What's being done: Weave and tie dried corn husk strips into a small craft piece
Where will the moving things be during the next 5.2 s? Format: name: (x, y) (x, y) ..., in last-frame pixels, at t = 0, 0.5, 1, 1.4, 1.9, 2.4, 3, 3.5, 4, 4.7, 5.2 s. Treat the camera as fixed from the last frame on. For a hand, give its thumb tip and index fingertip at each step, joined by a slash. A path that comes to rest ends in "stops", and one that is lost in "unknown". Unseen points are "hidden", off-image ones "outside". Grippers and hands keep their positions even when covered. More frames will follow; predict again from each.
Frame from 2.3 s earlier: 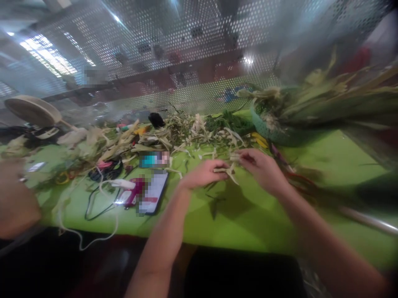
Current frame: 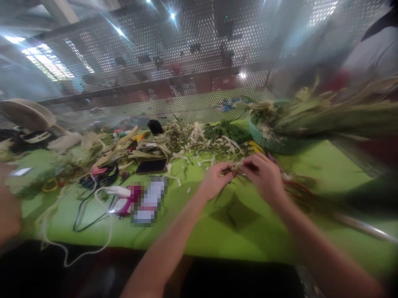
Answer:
small corn husk craft piece: (236, 168) (231, 167) (233, 168) (234, 168) (232, 166) (229, 167) (229, 164) (235, 166) (227, 162) (208, 157) (212, 158)
left hand: (239, 173)/(239, 171) (234, 167)/(233, 166) (234, 169)/(233, 170) (236, 169)/(235, 170) (232, 165)/(231, 164) (227, 166)/(225, 165) (229, 165)/(228, 166) (235, 167)/(235, 168) (226, 162)/(224, 164) (207, 153)/(206, 154) (211, 155)/(210, 155)
right hand: (242, 166)/(241, 168) (237, 169)/(238, 171) (235, 168)/(238, 168) (239, 167)/(243, 170) (230, 171)/(233, 170) (230, 173)/(229, 169) (233, 168)/(233, 166) (236, 167)/(240, 169) (257, 154)/(257, 152) (262, 170)/(257, 169) (259, 160)/(262, 157)

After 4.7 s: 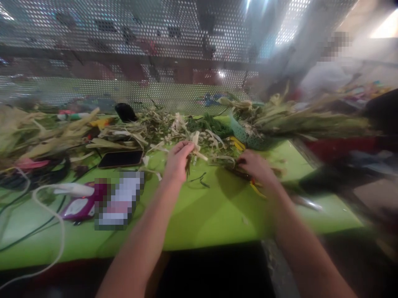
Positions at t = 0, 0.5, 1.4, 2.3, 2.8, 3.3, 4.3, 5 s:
small corn husk craft piece: (195, 149) (200, 150) (218, 163) (217, 161) (184, 145) (214, 160) (198, 153) (201, 155)
thin corn husk tying strip: hidden (240, 154) (246, 149) (241, 149) (243, 157) (223, 157) (234, 152) (247, 147)
left hand: (194, 144)/(192, 146) (199, 147)/(197, 148) (218, 161)/(216, 161) (216, 159)/(214, 159) (184, 139)/(183, 142) (214, 156)/(211, 158) (199, 147)/(197, 150) (203, 151)/(199, 153)
right hand: (242, 164)/(237, 163) (241, 154)/(244, 151) (249, 148)/(252, 145) (242, 153)/(242, 148) (245, 160)/(244, 156) (228, 162)/(224, 152) (235, 155)/(237, 154) (250, 146)/(252, 143)

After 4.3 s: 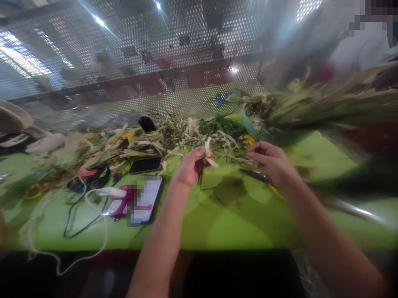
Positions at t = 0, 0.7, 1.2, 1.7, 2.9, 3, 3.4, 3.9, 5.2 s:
small corn husk craft piece: (207, 156) (211, 157) (229, 164) (228, 162) (230, 166) (230, 166) (227, 163) (231, 172) (225, 163)
thin corn husk tying strip: (245, 151) (260, 144) hidden hidden hidden hidden hidden hidden hidden
left hand: (207, 150)/(207, 153) (212, 153)/(209, 155) (230, 165)/(229, 166) (229, 162)/(227, 162) (231, 166)/(229, 168) (231, 165)/(229, 170) (226, 165)/(225, 168) (233, 174)/(232, 176) (225, 164)/(224, 166)
right hand: (245, 154)/(248, 153) (263, 144)/(265, 140) (229, 163)/(231, 164) (231, 162)/(236, 161) (230, 162)/(235, 166) (230, 162)/(235, 166) (235, 166)/(236, 169) (233, 166)/(234, 168) (232, 168)/(228, 169)

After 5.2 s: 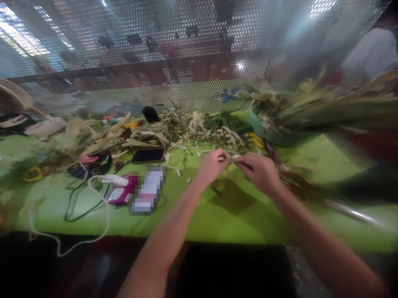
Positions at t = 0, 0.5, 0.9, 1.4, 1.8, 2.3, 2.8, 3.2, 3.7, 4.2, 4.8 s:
small corn husk craft piece: (231, 159) (235, 164) (234, 161) (232, 160) (235, 158) (240, 157) (240, 157) (238, 163) (237, 167) (237, 169) (231, 173)
left hand: (230, 159)/(228, 161) (237, 165)/(235, 166) (231, 164)/(231, 166) (234, 158)/(231, 160) (233, 159)/(233, 161) (239, 171)/(242, 156) (230, 158)/(232, 144) (238, 162)/(237, 161) (239, 165)/(239, 162) (241, 162)/(241, 163) (236, 164)/(231, 161)
right hand: (237, 164)/(233, 165) (239, 161)/(239, 162) (239, 163)/(235, 165) (237, 160)/(237, 163) (239, 160)/(236, 166) (242, 156)/(243, 158) (242, 156)/(245, 159) (239, 163)/(242, 165) (239, 165)/(241, 167) (237, 167)/(239, 168) (239, 162)/(242, 165)

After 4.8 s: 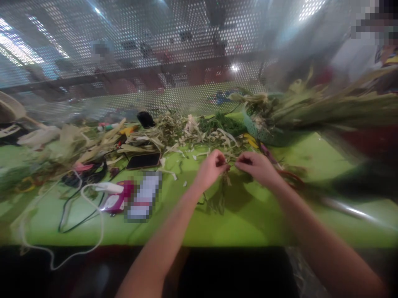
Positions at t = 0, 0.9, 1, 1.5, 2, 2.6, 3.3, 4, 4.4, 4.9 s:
small corn husk craft piece: (226, 175) (230, 171) (230, 171) (229, 171) (230, 172) (229, 172) (231, 168) stops
left hand: (231, 166)/(226, 163) (233, 165)/(229, 163) (233, 166)/(229, 163) (230, 165)/(227, 161) (227, 166)/(229, 162) (224, 164)/(229, 161) (226, 162)/(231, 161) (226, 162)/(230, 161) (224, 161)/(225, 163) (229, 162)/(226, 164)
right hand: (234, 164)/(236, 167) (235, 163)/(232, 161) (235, 163)/(232, 163) (234, 164)/(233, 166) (234, 166)/(230, 164) (233, 166)/(229, 163) (234, 163)/(232, 161) (235, 160)/(233, 161) (241, 159)/(240, 161) (240, 161)/(237, 162)

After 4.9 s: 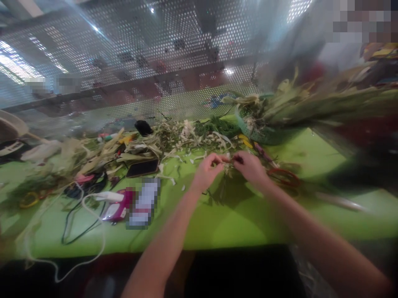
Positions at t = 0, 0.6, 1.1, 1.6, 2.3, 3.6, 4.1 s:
right hand: (235, 162)/(233, 163) (228, 162)/(230, 165) (228, 163)/(229, 165) (227, 164)/(228, 165) (232, 158)/(230, 155) (229, 163)/(228, 164) (229, 164)/(228, 165)

